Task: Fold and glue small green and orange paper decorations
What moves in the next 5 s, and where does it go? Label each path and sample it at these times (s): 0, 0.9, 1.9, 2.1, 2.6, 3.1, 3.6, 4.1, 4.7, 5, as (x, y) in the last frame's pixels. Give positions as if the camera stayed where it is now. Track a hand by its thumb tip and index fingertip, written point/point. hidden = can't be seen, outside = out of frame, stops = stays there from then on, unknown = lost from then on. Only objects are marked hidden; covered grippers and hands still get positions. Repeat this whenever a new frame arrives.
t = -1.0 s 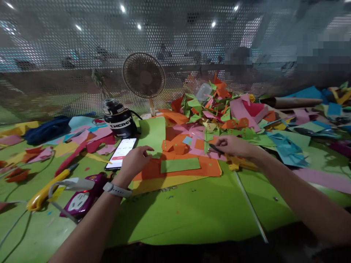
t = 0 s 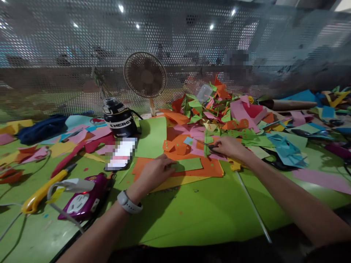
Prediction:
orange paper strip with green dots: (176, 147) (176, 147) (179, 141) (176, 148) (178, 155) (180, 155) (181, 154) (182, 154) (184, 159) (184, 160)
left hand: (174, 168)/(177, 166) (173, 170)/(176, 173) (176, 145)/(178, 146) (182, 149)/(180, 149) (184, 153)/(183, 154) (187, 151)/(185, 153) (188, 149)/(185, 151) (188, 149)/(186, 150) (192, 153)/(191, 156) (194, 154)/(191, 158)
right hand: (213, 149)/(215, 152) (179, 179)/(180, 161) (202, 139)/(197, 138) (208, 135)/(205, 134) (198, 145)/(192, 146) (197, 145)/(189, 142) (195, 151)/(188, 143) (192, 157)/(185, 144) (195, 147)/(191, 142) (195, 147)/(191, 142)

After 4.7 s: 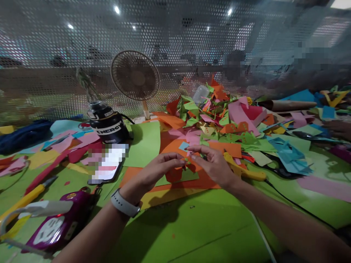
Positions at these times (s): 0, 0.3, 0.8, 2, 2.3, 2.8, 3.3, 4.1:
yellow hot glue gun: (240, 169) (240, 169) (240, 169) (240, 169) (240, 169) (240, 169) (234, 169) (200, 169)
orange paper strip with green dots: (178, 171) (178, 171) (179, 173) (183, 150) (176, 158) (141, 145) (148, 151) (158, 157)
left hand: (186, 164)/(186, 167) (188, 166)/(185, 169) (189, 169)/(186, 171) (188, 170)/(186, 165) (186, 168)/(185, 165) (154, 151)/(152, 149) (158, 156)/(157, 156) (170, 163)/(169, 164)
right hand: (189, 156)/(185, 151) (190, 157)/(185, 151) (190, 157)/(185, 152) (199, 143)/(195, 139) (191, 149)/(185, 146) (237, 171)/(228, 168) (250, 177)/(235, 163) (193, 181)/(190, 176)

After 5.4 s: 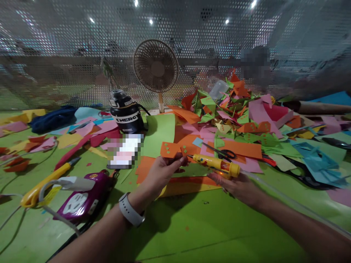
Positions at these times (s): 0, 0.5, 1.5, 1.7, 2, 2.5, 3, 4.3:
yellow hot glue gun: (217, 165) (217, 165) (217, 167) (215, 171) (238, 157) (247, 157) (255, 162) (255, 162)
orange paper strip with green dots: (177, 150) (177, 150) (179, 154) (179, 153) (169, 145) (165, 145) (170, 148) (183, 159)
left hand: (186, 159)/(188, 158) (186, 159)/(187, 158) (186, 161)/(188, 160) (184, 159)/(186, 158) (181, 152)/(178, 150) (176, 149)/(175, 150) (180, 154)/(180, 154) (197, 167)/(196, 165)
right hand: (209, 174)/(203, 174) (213, 180)/(203, 177) (211, 174)/(205, 177) (211, 177)/(214, 176) (241, 166)/(239, 156) (238, 167)/(232, 151) (192, 203)/(192, 172) (198, 182)/(194, 157)

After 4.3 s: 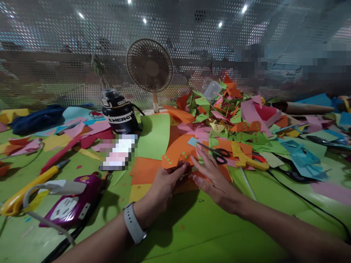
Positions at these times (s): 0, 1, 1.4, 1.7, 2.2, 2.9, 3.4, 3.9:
orange paper strip with green dots: (178, 158) (182, 160) (187, 161) (187, 161) (185, 164) (185, 170) (183, 170) (195, 153)
tiny green paper cutout: (197, 157) (205, 162) (201, 163) (197, 164) (192, 166) (195, 162) hidden hidden
left hand: (192, 166)/(191, 164) (194, 168)/(193, 167) (197, 172)/(196, 175) (198, 173)/(196, 175) (198, 172)/(193, 177) (199, 174)/(198, 166) (197, 169)/(194, 169) (202, 180)/(197, 171)
right hand: (193, 181)/(189, 156) (201, 168)/(195, 151) (204, 159)/(201, 146) (204, 160)/(201, 148) (203, 162)/(200, 148) (200, 166)/(196, 151) (226, 143)/(223, 157) (208, 160)/(211, 163)

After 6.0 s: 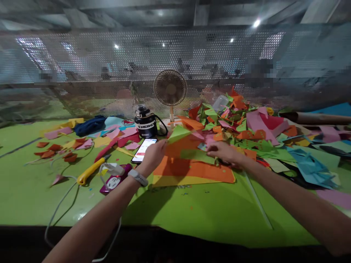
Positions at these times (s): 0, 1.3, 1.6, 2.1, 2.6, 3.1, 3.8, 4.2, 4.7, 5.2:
large green paper sheet: (178, 134) (191, 172) (194, 167) (190, 168) (189, 166) stops
green rectangular paper strip: (197, 156) (204, 145) stops
left hand: (165, 144)/(168, 145) (189, 189)/(190, 183) (184, 175)/(179, 183) (184, 173)/(176, 180) (184, 174)/(175, 182) (183, 173)/(175, 181) (183, 176)/(174, 184) (181, 179)/(173, 186) (183, 176)/(174, 183) (182, 174)/(175, 182)
right hand: (206, 154)/(206, 154) (206, 181)/(204, 180) (214, 174)/(208, 161) (201, 194)/(196, 175) (201, 198)/(197, 175) (201, 198)/(197, 175) (201, 201)/(197, 175) (201, 201)/(198, 175) (203, 204)/(198, 174) (203, 209)/(198, 173)

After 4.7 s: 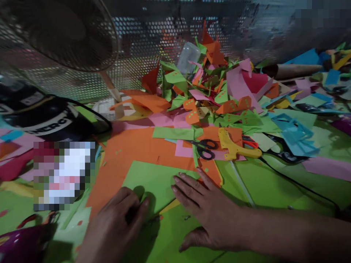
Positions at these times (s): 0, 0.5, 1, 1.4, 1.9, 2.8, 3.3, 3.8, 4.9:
large green paper sheet: (155, 186) (155, 185) (158, 187) (148, 184) (149, 189) (139, 207) (153, 190) (151, 194) (7, 198)
left hand: (148, 202)/(135, 218) (146, 199)/(135, 218) (142, 198)/(153, 175) (151, 207)/(175, 188) (155, 203)/(175, 188) (100, 242)/(141, 220) (97, 243)/(141, 221) (96, 252)/(140, 221) (32, 239)/(20, 202)
right hand: (183, 254)/(171, 190) (185, 248)/(170, 192) (181, 240)/(172, 190) (181, 240)/(174, 186) (184, 241)/(179, 182) (169, 260)/(167, 191) (204, 211)/(205, 173) (185, 177)/(193, 171) (203, 181)/(197, 173)

